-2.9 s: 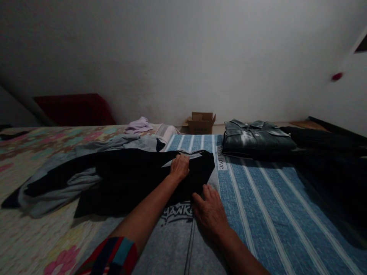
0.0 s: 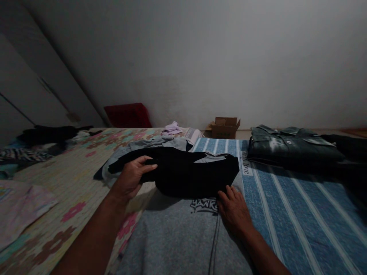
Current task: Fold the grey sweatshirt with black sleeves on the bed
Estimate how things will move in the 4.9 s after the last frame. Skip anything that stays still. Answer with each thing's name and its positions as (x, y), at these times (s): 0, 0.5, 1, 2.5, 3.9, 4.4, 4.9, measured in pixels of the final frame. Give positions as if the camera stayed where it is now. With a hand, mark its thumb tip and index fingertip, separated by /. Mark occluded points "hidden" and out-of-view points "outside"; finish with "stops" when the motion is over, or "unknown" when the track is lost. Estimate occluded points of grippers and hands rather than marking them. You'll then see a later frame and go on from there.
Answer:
left hand: (159, 167)/(155, 161) (201, 262)/(214, 261) outside outside/(228, 274) outside outside outside/(230, 241)
right hand: (220, 202)/(218, 193) (228, 204)/(221, 192) (228, 198)/(221, 191) (226, 197)/(228, 204) (227, 197)/(231, 205) stops

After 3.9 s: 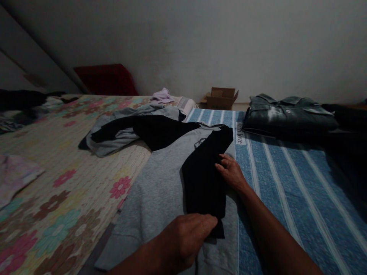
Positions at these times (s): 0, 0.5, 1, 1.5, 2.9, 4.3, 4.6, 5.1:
left hand: (202, 234)/(223, 226) (212, 248)/(224, 245) (219, 235)/(217, 198) (222, 246)/(217, 198) (220, 165)/(217, 156) (219, 153)/(219, 149) (220, 154)/(219, 146) (221, 147)/(218, 140)
right hand: (216, 164)/(220, 171) (216, 166)/(222, 173) (216, 165)/(220, 172) (216, 166)/(215, 168) (218, 168)/(218, 160) (218, 168)/(219, 157) (218, 168)/(218, 157) (218, 167)/(215, 155)

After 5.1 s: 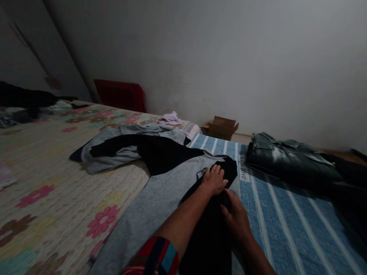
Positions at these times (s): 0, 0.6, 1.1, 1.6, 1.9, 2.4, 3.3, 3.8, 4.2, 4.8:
grey sweatshirt with black sleeves: (179, 192) (179, 188) (179, 186) stops
left hand: (228, 181)/(224, 171) (231, 175)/(225, 167) (240, 175)/(238, 167) (242, 176)/(237, 166) (242, 176)/(237, 166) (247, 184)/(241, 172) (248, 187)/(241, 172) (247, 186)/(240, 171) (246, 185)/(240, 171) (251, 195)/(238, 176)
right hand: (224, 206)/(222, 189) (224, 204)/(218, 193) (223, 204)/(216, 192) (224, 205)/(216, 191) (224, 205)/(216, 192) (223, 203)/(216, 192) (222, 203)/(215, 191) (226, 221)/(223, 204) (223, 233)/(223, 217) (223, 232)/(221, 218)

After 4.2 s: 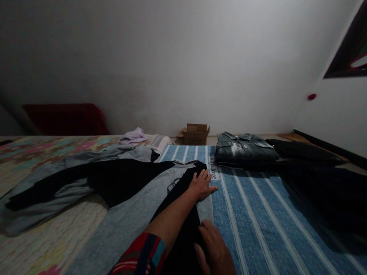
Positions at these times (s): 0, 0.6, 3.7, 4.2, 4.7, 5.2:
grey sweatshirt with black sleeves: (148, 212) (147, 211) (148, 215) (148, 216) (148, 220) (149, 220)
left hand: (218, 187)/(212, 175) (222, 195)/(211, 180) (225, 212)/(212, 191) (226, 222)/(212, 198) unknown
right hand: (200, 246)/(197, 230) (200, 246)/(195, 231) outside/(199, 250) unknown

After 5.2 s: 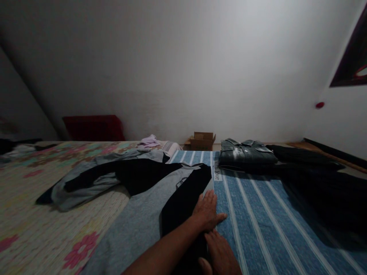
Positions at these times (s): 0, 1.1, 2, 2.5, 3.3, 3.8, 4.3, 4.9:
left hand: (226, 215)/(216, 196) (175, 203)/(173, 201) (196, 197)/(199, 198) (194, 196)/(191, 198) (198, 190)/(202, 193) (203, 203)/(208, 199) (204, 204)/(209, 204) (214, 208)/(218, 195)
right hand: (201, 259)/(205, 235) (194, 243)/(188, 228) (193, 186)/(192, 197) (204, 199)/(204, 197) (206, 189)/(206, 197) (207, 190)/(208, 191) (213, 197)/(213, 193) (215, 194)/(217, 191)

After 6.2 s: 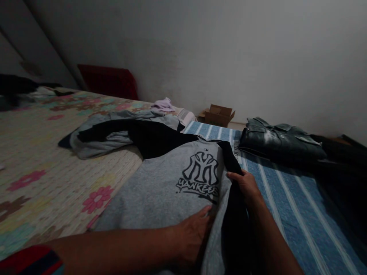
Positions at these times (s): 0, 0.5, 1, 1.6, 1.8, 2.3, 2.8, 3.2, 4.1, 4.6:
right hand: (227, 174)/(228, 171) (223, 175)/(222, 170) (217, 168)/(219, 166) (215, 183)/(211, 181) (210, 197)/(207, 192) (203, 208)/(198, 199) (212, 200)/(214, 184) (195, 211)/(192, 195) (193, 213)/(199, 188) (210, 209)/(215, 197)

